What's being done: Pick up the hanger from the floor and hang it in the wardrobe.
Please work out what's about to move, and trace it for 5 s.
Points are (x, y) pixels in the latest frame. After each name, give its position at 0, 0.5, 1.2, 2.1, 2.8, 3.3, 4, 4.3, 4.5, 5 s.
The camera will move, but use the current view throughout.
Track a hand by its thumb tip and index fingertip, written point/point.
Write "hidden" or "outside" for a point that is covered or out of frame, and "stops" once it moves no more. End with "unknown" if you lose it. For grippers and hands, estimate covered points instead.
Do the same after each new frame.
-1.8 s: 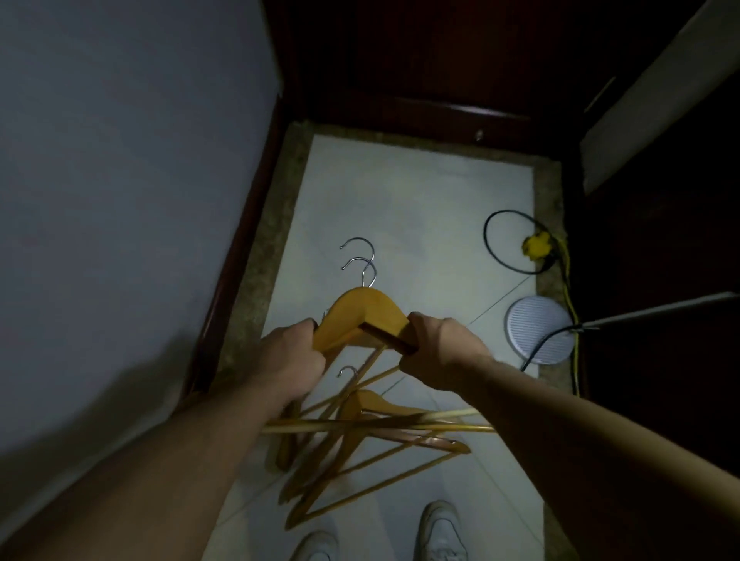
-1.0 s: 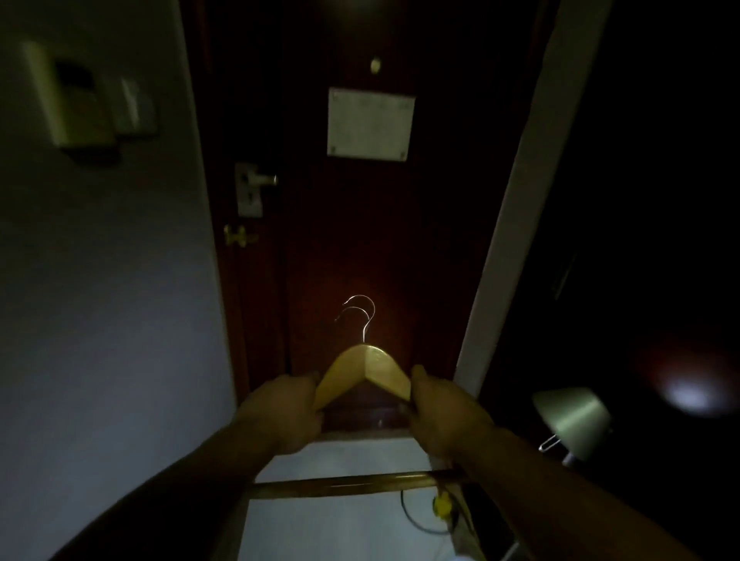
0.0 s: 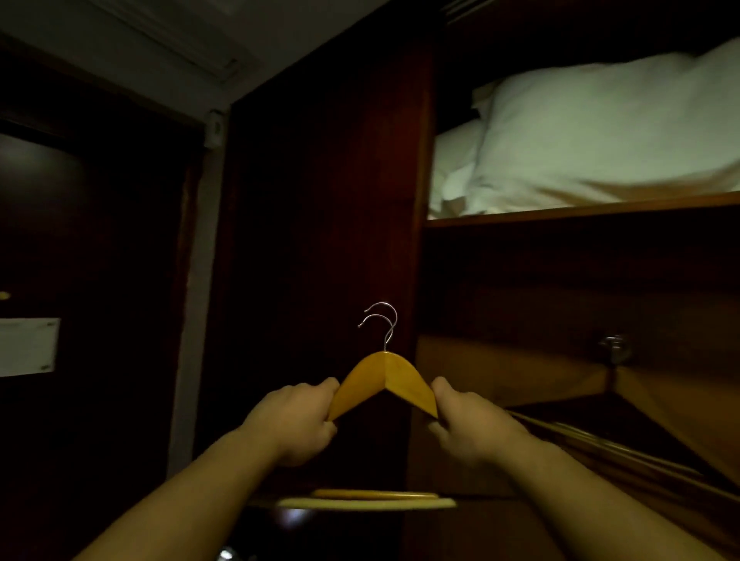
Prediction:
pair of wooden hangers, one with a white bar: (384, 396) (669, 397) (661, 399) (642, 400) (645, 388) (626, 398) (621, 398) (614, 399) (613, 401) (647, 417)
left hand: (340, 420)/(343, 395) (584, 410)/(579, 387) (616, 401)/(611, 385) (604, 406)/(601, 395) (613, 395)/(604, 373) (600, 407)/(583, 381) (559, 420)/(543, 384) (544, 432)/(530, 396) (536, 439)/(520, 395) (457, 464)/(430, 411)
right hand: (423, 420)/(426, 407) (700, 433)/(697, 411) (719, 394)/(727, 413) (672, 393)/(676, 404) (669, 406)/(680, 396) (651, 419)/(664, 411) (692, 437)/(707, 434) (668, 451)/(680, 446) (634, 449)/(646, 436) (531, 462)/(533, 439)

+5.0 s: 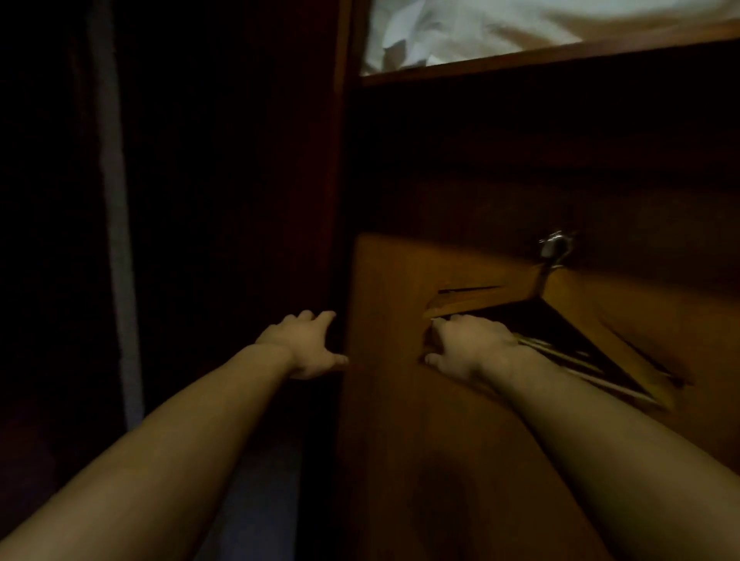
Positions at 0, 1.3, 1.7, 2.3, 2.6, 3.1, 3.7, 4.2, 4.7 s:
left hand: (348, 356)/(332, 305) outside outside outside outside outside outside outside outside
right hand: (423, 353)/(434, 333) outside outside outside outside outside outside outside outside

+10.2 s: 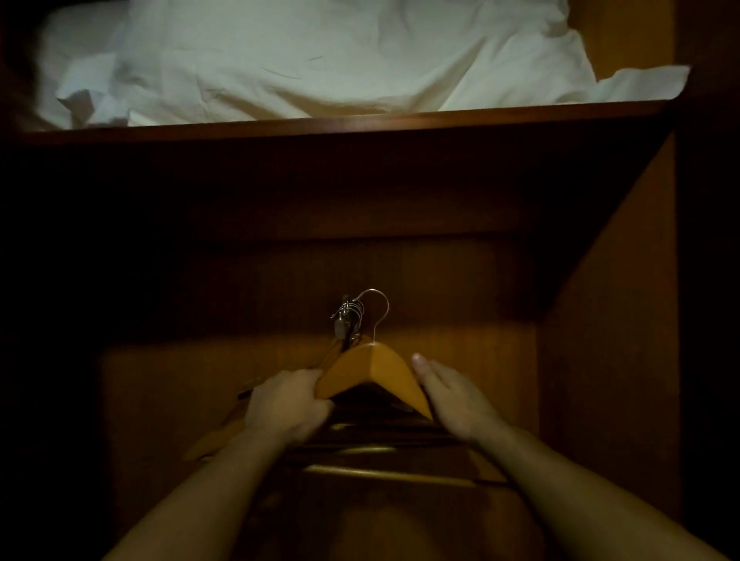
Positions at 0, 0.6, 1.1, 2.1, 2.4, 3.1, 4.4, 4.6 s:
pair of light wooden hangers: (370, 387) (349, 395) (348, 396) (357, 403) (357, 403) hidden hidden hidden
left hand: (332, 396)/(329, 396) (314, 407)/(315, 405) (313, 415)/(302, 393) outside unknown
right hand: (415, 352)/(408, 382) (373, 390)/(381, 403) (376, 397)/(401, 408) outside/(189, 554) unknown

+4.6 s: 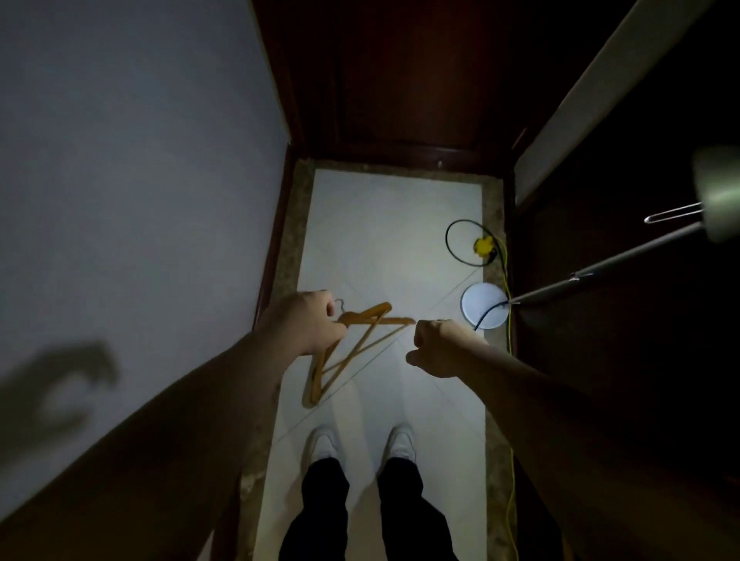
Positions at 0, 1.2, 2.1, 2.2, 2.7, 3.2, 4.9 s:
thick wooden suit hanger: (331, 341) (331, 341) (329, 333) (330, 333) (338, 343) (340, 350) outside
notched wooden hanger: (353, 322) (353, 322) (353, 322) (353, 322) (354, 332) (361, 341) outside
left hand: (347, 325)/(338, 316) (341, 371)/(336, 369) (331, 348)/(316, 337) (332, 349)/(315, 336) (334, 356)/(322, 344) (332, 369)/(324, 361) outside
right hand: (411, 350)/(422, 340) (375, 365)/(382, 354) (359, 323)/(358, 307) (360, 328)/(355, 310) (368, 334)/(370, 325) (367, 358)/(375, 349) outside/(590, 27)

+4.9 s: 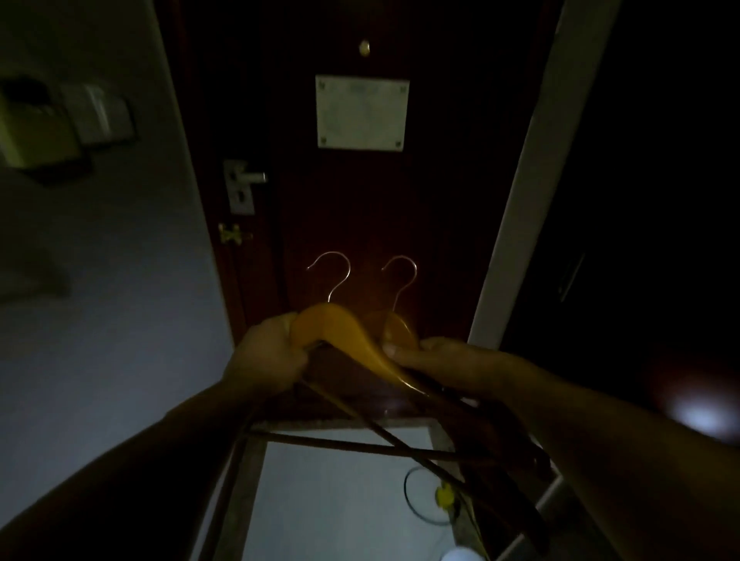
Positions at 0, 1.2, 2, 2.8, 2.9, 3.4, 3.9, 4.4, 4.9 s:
thick wooden suit hanger: (327, 345) outside hidden hidden hidden hidden hidden hidden hidden
left hand: (308, 348)/(315, 344) outside unknown

